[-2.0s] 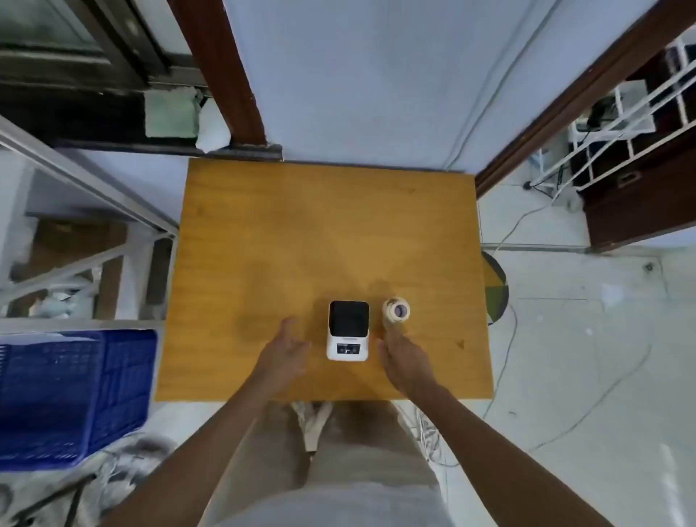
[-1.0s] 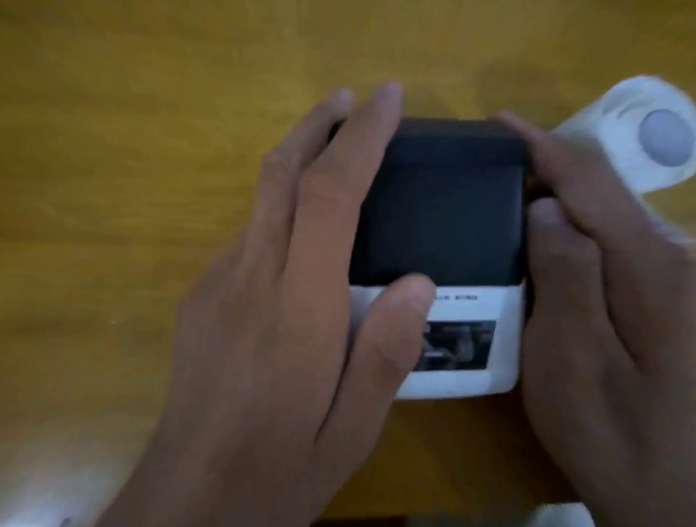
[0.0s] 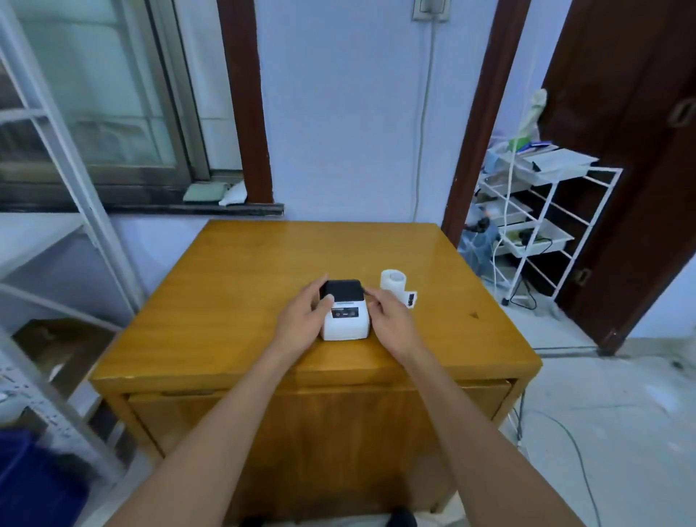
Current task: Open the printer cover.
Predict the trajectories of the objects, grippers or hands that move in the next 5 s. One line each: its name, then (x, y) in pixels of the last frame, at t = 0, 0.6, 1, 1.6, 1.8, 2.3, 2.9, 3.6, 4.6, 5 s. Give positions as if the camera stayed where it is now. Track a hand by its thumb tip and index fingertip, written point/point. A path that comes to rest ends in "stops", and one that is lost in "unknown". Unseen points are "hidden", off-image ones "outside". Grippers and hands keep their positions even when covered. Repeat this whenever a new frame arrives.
right hand: (373, 302)/(362, 288) (370, 313)/(358, 287) (366, 307)/(357, 284) (382, 317)/(362, 288) (379, 315)/(359, 282) (361, 305)/(361, 281) (361, 294)/(363, 280) (359, 265)/(360, 279) (356, 249)/(360, 270) (357, 249)/(360, 279)

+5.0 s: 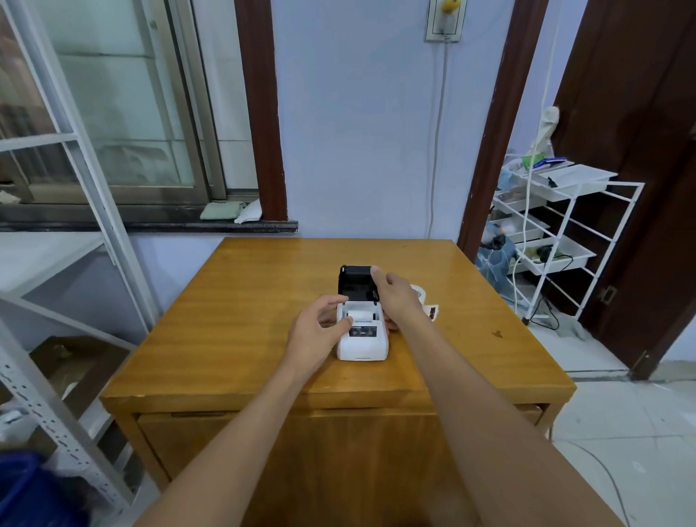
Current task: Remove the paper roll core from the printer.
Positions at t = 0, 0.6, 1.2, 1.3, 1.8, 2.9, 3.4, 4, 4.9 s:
small white roll core: (360, 315) (360, 315) (360, 315) (359, 314) (360, 313) (381, 299) (412, 301) (453, 328) (456, 331)
left hand: (351, 318)/(348, 299) (348, 319)/(347, 306) (345, 316)/(352, 307) (346, 315)/(351, 305) (348, 316)/(353, 315) (345, 313)/(355, 306) (344, 313)/(355, 307) (346, 312)/(355, 304) (347, 314)/(353, 292)
right hand: (374, 263)/(377, 294) (410, 292)/(406, 295) (368, 312)/(363, 316) (365, 314)/(364, 318) (365, 313)/(367, 323) (375, 311)/(375, 306) (394, 309)/(409, 312) (443, 338)/(454, 300) (448, 330)/(445, 305)

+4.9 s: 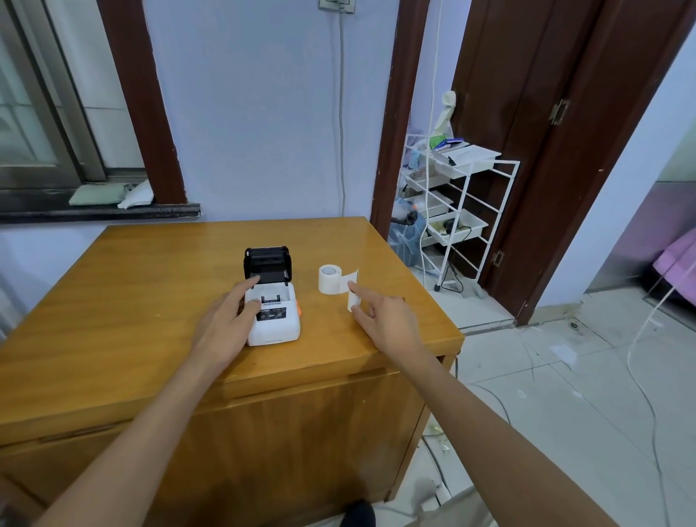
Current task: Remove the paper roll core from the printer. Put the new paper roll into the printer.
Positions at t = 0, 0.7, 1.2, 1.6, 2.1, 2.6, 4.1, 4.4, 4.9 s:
white label printer with black cover: (271, 299) (274, 299) (270, 298) (263, 298) (248, 301) (251, 301) (237, 308) stops
white label paper roll: (329, 279) (329, 279) (329, 279) (322, 265) (303, 290) (303, 292) (233, 300) (252, 310) (250, 305)
left hand: (252, 298)/(258, 274) (253, 297)/(244, 278) (253, 297)/(247, 280) (254, 299)/(247, 281) (252, 299)/(242, 284) (249, 299)/(240, 285) (232, 305)/(220, 279) (251, 319)/(245, 276) (272, 323)/(256, 245)
right hand: (355, 302)/(352, 279) (354, 300)/(355, 272) (318, 271)/(342, 251) (324, 269)/(333, 227) (306, 292)/(310, 251) (302, 301)/(304, 256) (289, 299)/(300, 298) (260, 288)/(272, 279) (256, 294)/(276, 275)

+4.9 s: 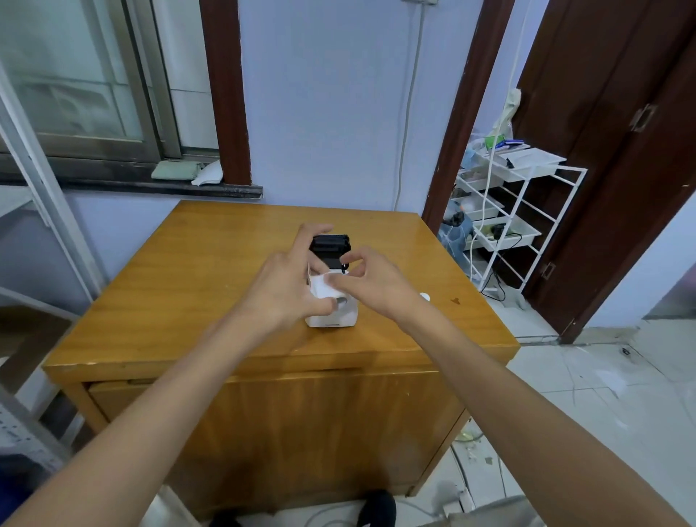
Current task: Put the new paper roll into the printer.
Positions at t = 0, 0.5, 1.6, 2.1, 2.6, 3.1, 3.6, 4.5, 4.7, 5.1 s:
white label printer with black cover: (333, 283) (333, 283) (333, 283) (333, 283) (328, 281) (329, 277) (322, 279) (323, 275) stops
white label paper roll: (325, 286) (326, 272) (327, 268) (331, 275) (338, 260) (338, 265) (333, 273) (324, 277) stops
left hand: (341, 306)/(333, 230) (346, 283)/(318, 223) (345, 285)/(318, 223) (343, 288)/(317, 237) (324, 300)/(329, 284) (327, 305)/(327, 280) (328, 309)/(314, 286) (325, 308)/(308, 267) (326, 306)/(306, 251) (327, 307)/(314, 253)
right hand: (326, 276)/(342, 261) (326, 265)/(338, 261) (331, 272)/(333, 265) (317, 270)/(323, 274) (332, 257)/(337, 258) (334, 260)/(337, 261) (336, 277)/(330, 271) (339, 273)/(330, 272) (322, 278)/(334, 274) (340, 282)/(327, 280)

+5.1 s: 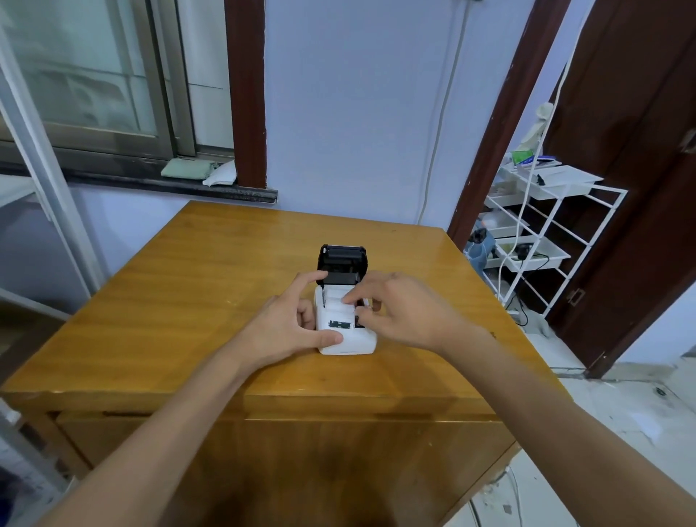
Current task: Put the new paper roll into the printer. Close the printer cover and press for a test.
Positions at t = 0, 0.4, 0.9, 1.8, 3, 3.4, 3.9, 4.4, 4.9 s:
left hand: (343, 337)/(331, 271) (342, 335)/(340, 291) (329, 301)/(333, 272) (345, 307)/(312, 259) (348, 311)/(314, 267) (346, 312)/(320, 272) (343, 310)/(326, 281) (327, 298)/(332, 283) (343, 281)/(342, 274)
right hand: (360, 308)/(344, 303) (370, 312)/(351, 305) (360, 312)/(348, 305) (359, 318)/(363, 290) (373, 261)/(360, 272) (356, 263)/(351, 270) (346, 280)/(342, 277) stops

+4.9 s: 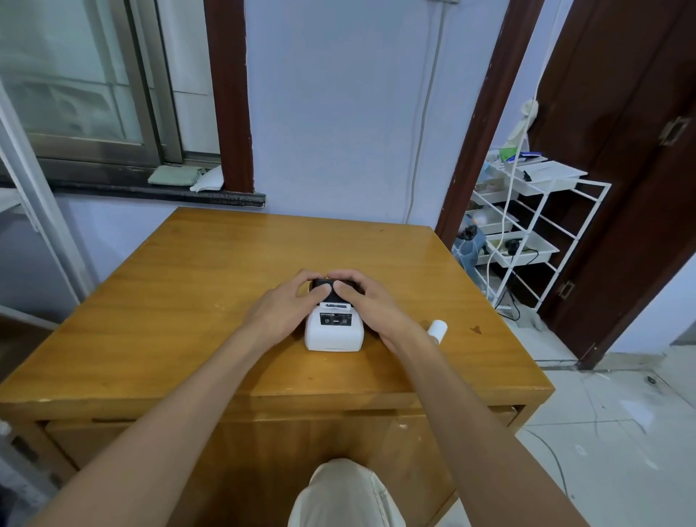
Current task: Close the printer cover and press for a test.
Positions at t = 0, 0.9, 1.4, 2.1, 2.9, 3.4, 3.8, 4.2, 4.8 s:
left hand: (328, 282)/(328, 275) (325, 285)/(321, 275) (314, 289)/(324, 275) (329, 316)/(324, 279) stops
right hand: (335, 282)/(327, 276) (339, 290)/(330, 277) (373, 285)/(362, 275) (348, 316)/(337, 279) (354, 305)/(346, 298) (353, 316)/(340, 278) (353, 315)/(337, 277) (353, 316)/(345, 273) (353, 315)/(343, 275)

